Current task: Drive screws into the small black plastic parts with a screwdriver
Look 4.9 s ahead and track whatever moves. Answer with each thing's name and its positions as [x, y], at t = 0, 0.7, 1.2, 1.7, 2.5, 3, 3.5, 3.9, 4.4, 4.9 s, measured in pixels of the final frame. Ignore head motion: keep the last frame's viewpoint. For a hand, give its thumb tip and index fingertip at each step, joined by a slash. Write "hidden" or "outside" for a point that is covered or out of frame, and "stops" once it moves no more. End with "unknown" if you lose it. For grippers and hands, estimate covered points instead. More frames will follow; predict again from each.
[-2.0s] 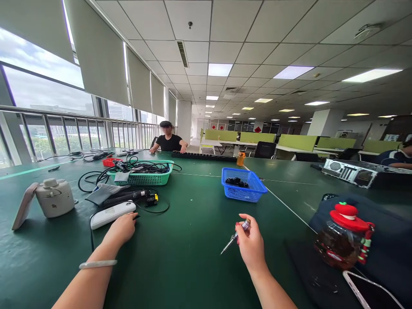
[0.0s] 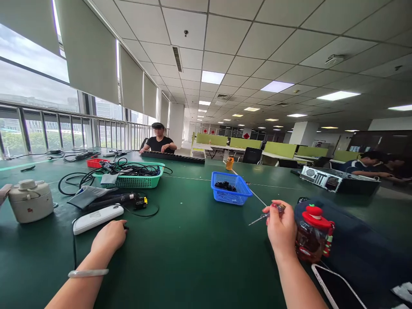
small silver screwdriver: [267, 215] [246, 220] [243, 221] [174, 227] [177, 224] [178, 223] [180, 223] [179, 224] [179, 227] [178, 229]
small black plastic part: [125, 227] [205, 255] hidden hidden hidden hidden hidden hidden hidden hidden
left hand: [121, 229]/[124, 222] [203, 258]/[212, 249] [202, 259]/[212, 252] [202, 266]/[211, 260] [203, 263]/[213, 248] [204, 264]/[214, 250] [204, 267]/[215, 250] [203, 264]/[214, 250] [205, 270]/[215, 254] [205, 273]/[216, 253]
right hand: [271, 204]/[272, 203] [243, 217]/[243, 214] [241, 216]/[241, 217] [174, 220]/[172, 222] [176, 222]/[173, 224] [178, 221]/[174, 222] [179, 221]/[176, 221] [179, 221]/[176, 223] [178, 225]/[176, 225] [178, 229]/[174, 231]

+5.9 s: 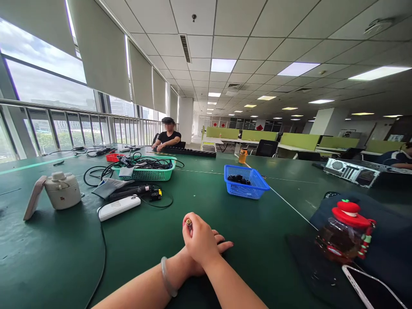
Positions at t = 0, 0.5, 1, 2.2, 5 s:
small silver screwdriver: [189, 224] [190, 208] hidden [188, 210] [195, 216]

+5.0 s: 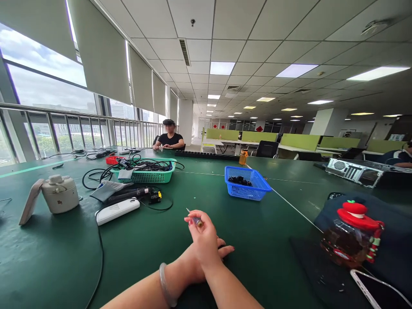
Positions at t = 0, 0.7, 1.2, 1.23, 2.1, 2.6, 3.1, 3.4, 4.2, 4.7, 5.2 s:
small silver screwdriver: [195, 219] [198, 235] [238, 222] [238, 222] [223, 228] [224, 227] [226, 226] [225, 227] [225, 229] [215, 242] [200, 272]
small black plastic part: hidden hidden [215, 245] [215, 245] [210, 243] [210, 242] [210, 243] [210, 242] [211, 241] [206, 242] [210, 241]
right hand: [191, 222]/[189, 218] [203, 210]/[203, 202] [244, 208]/[247, 201] [244, 209]/[247, 202] [227, 225]/[225, 212] [231, 222]/[229, 209] [232, 221]/[230, 210] [229, 224]/[228, 213] [227, 228]/[225, 224] [216, 242]/[211, 246] [191, 274]/[196, 268]

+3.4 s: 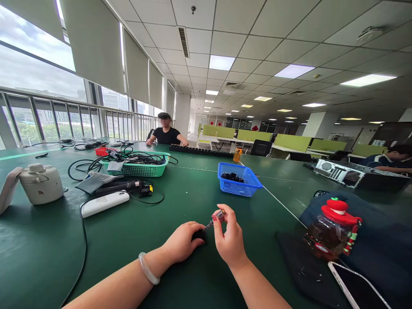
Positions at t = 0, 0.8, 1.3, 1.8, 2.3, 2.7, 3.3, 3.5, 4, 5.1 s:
small silver screwdriver: [213, 221] [213, 223] [203, 235] [186, 264] [208, 246] [189, 264] [196, 257] [198, 262] [200, 258] [196, 264]
left hand: [202, 242]/[207, 232] [201, 240]/[208, 229] [199, 236]/[203, 242] [198, 238]/[207, 231] [201, 237]/[205, 235] [199, 238]/[206, 231] [196, 235]/[205, 228] stops
right hand: [218, 217]/[217, 207] [216, 222]/[213, 217] [203, 235]/[198, 238] [177, 265]/[182, 260] [202, 236]/[202, 245] [179, 256]/[187, 258] [187, 250]/[196, 255] [188, 255]/[197, 261] [192, 251]/[199, 259] [187, 252]/[194, 258]

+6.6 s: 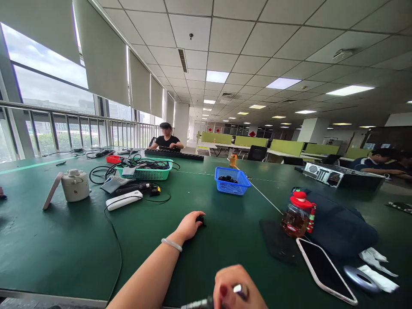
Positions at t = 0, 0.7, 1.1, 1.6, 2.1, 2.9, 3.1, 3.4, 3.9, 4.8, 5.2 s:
small silver screwdriver: [209, 301] [211, 228] [209, 229] [201, 235] stops
right hand: [214, 284]/outside [207, 222]/[205, 231] [205, 223]/[204, 231] [195, 231]/[199, 238] [193, 229]/[198, 235] [196, 230]/[201, 237] [195, 232]/[200, 238] [196, 231]/[200, 238] [197, 231]/[200, 237] stops

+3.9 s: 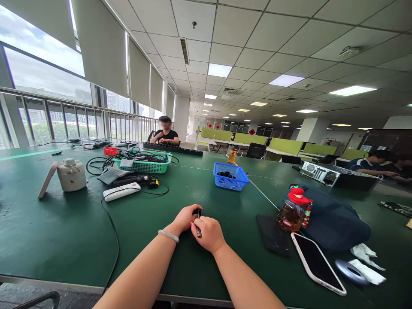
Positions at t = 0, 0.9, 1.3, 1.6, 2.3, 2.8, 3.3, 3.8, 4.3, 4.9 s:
small silver screwdriver: [198, 227] [198, 226] [198, 225] [197, 227] [197, 227] [197, 226] [196, 226] [196, 226] [197, 226] [204, 218]
right hand: [194, 223]/[197, 229] [195, 221]/[197, 228] [195, 220]/[197, 227] [194, 221]/[196, 227] [194, 220]/[196, 228] [194, 221]/[196, 227] [193, 220]/[195, 226] [193, 219]/[195, 226] [192, 220]/[196, 226] [203, 213]/[202, 223]

